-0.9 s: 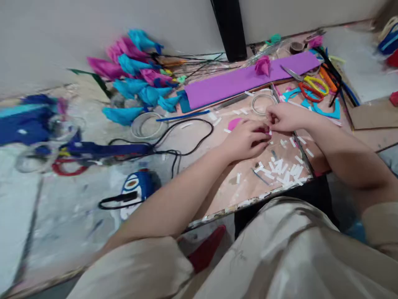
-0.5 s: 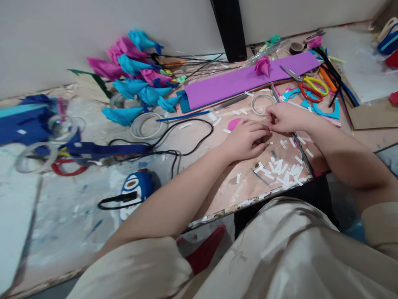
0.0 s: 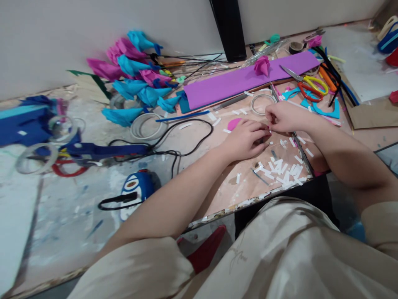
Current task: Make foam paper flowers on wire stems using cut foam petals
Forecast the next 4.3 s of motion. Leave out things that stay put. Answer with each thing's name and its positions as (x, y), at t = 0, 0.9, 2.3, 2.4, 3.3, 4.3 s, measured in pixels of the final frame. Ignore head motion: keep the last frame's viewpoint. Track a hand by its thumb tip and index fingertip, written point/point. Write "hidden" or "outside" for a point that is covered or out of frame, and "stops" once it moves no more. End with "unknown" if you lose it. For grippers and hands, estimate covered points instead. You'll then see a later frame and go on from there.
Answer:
left hand: (267, 144)/(271, 137) (267, 145)/(271, 139) (257, 118)/(246, 104) (257, 118)/(246, 105) (250, 119)/(240, 109) (250, 120)/(242, 112)
right hand: (275, 128)/(271, 125) (270, 114)/(268, 113) (250, 116)/(260, 107) (249, 116)/(260, 107) (253, 120)/(258, 106) (252, 120)/(258, 106)

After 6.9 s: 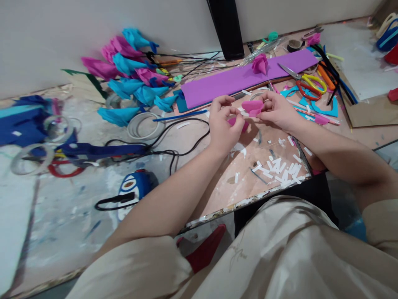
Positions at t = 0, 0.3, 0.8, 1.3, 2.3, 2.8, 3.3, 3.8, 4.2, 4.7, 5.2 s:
pink foam petal: (252, 107) (255, 103) (254, 104) (248, 114) (275, 87) (273, 87) (257, 103) (245, 136) (252, 123) (259, 103) (248, 74)
pink foam rose with blue center on wire stem: (260, 64) (260, 64) (260, 64) (260, 64) (260, 64) (260, 64) (254, 78) (236, 88) (223, 75) (229, 63) (235, 62)
left hand: (240, 116)/(240, 115) (233, 115)/(235, 114) (238, 116)/(239, 112) (246, 113)/(237, 104) (251, 119)/(246, 107) (252, 120)/(247, 108) (239, 103)/(240, 103) (237, 96)/(231, 99) (229, 87)/(220, 89) (230, 86)/(220, 80) (236, 98)/(223, 78)
right hand: (252, 118)/(259, 105) (254, 115)/(260, 101) (253, 116)/(257, 103) (253, 108)/(249, 99) (273, 94)/(275, 90) (271, 94)/(272, 91) (254, 109)/(253, 108) (245, 144)/(243, 145) (253, 132)/(252, 129) (256, 102)/(262, 94) (245, 70)/(254, 65)

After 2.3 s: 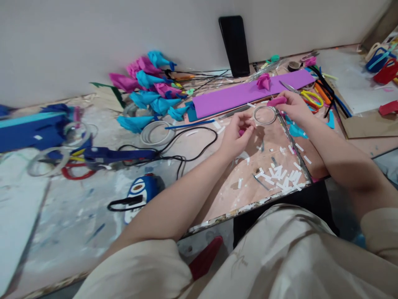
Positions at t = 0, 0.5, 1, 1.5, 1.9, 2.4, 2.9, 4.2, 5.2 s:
pink foam petal: (277, 101) (275, 101) (261, 115) (249, 144) (257, 133) (264, 116) (256, 93) (250, 97) (248, 98)
pink foam rose with blue center on wire stem: (264, 81) (264, 81) (258, 94) (242, 102) (231, 92) (238, 83) (244, 83) (251, 84) (252, 90)
left hand: (255, 129)/(250, 119) (256, 130)/(251, 119) (244, 115)/(245, 115) (243, 109)/(237, 111) (237, 102)/(228, 103) (239, 102)/(230, 97) (245, 112)/(234, 96) (248, 115)/(237, 101) (247, 111)/(239, 105)
right hand: (274, 108)/(276, 104) (272, 108)/(274, 105) (259, 121)/(257, 120) (250, 152)/(247, 152) (257, 141)/(256, 138) (261, 115)/(266, 109) (254, 91)/(260, 86) (247, 101)/(263, 89) (246, 111)/(270, 89)

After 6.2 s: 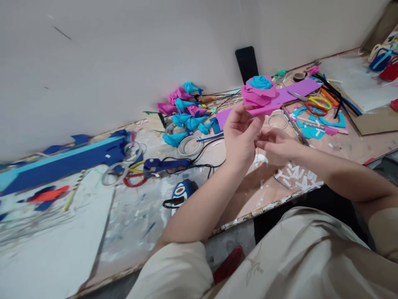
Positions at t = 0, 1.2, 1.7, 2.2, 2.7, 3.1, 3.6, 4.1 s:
pink foam rose with blue center on wire stem: (259, 94) (259, 117) (254, 124) (253, 124) (255, 128) (253, 124) (255, 127) (251, 125)
left hand: (262, 116)/(254, 108) (264, 138)/(263, 104) (266, 127)/(261, 115) (266, 126)/(261, 114) (275, 137)/(264, 124) (268, 128)/(257, 118) (266, 128)/(261, 123) (265, 128)/(263, 127)

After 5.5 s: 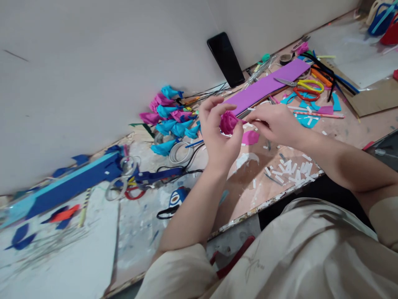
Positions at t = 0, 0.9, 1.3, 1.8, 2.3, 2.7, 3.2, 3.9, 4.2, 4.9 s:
pink foam rose with blue center on wire stem: (229, 124) (235, 119) (237, 103) (233, 109) (235, 105) (232, 106) (233, 107) (234, 107) (234, 107) (236, 103)
left hand: (241, 121)/(234, 108) (260, 134)/(233, 103) (254, 126)/(216, 89) (237, 121)/(209, 100) (236, 121)/(223, 116) (232, 119)/(222, 120) (229, 119)/(216, 115) (230, 120)/(225, 119) (230, 121)/(224, 120) (235, 118)/(230, 114)
right hand: (253, 121)/(243, 125) (250, 121)/(249, 120) (246, 111)/(244, 112) (248, 117)/(244, 122) (249, 114)/(246, 117) (246, 119)/(245, 124) (240, 119)/(244, 125) (240, 117)/(246, 126) (240, 116)/(246, 125) (243, 114)/(249, 121)

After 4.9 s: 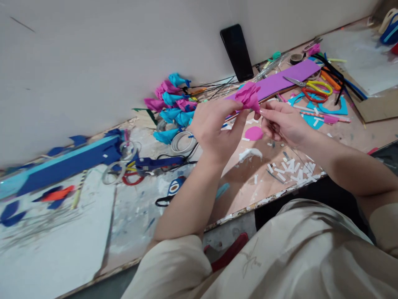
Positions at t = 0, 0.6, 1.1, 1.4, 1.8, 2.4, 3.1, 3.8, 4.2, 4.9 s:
pink foam rose with blue center on wire stem: (248, 96) (245, 101) (246, 103) (244, 104) (242, 105) (240, 107) (242, 107) (243, 110) (257, 92) (308, 35)
left hand: (245, 111)/(240, 106) (237, 111)/(228, 109) (244, 118)/(235, 111) (242, 116)/(232, 115) (235, 113)/(227, 113) unknown
right hand: (253, 108)/(258, 116) (249, 111)/(254, 122) (249, 110)/(255, 122) (248, 113)/(254, 125) (248, 117)/(253, 127) (249, 121)/(253, 125) (254, 120)/(259, 123) (255, 124)/(256, 123) (262, 104)/(267, 114) (270, 68)/(290, 74)

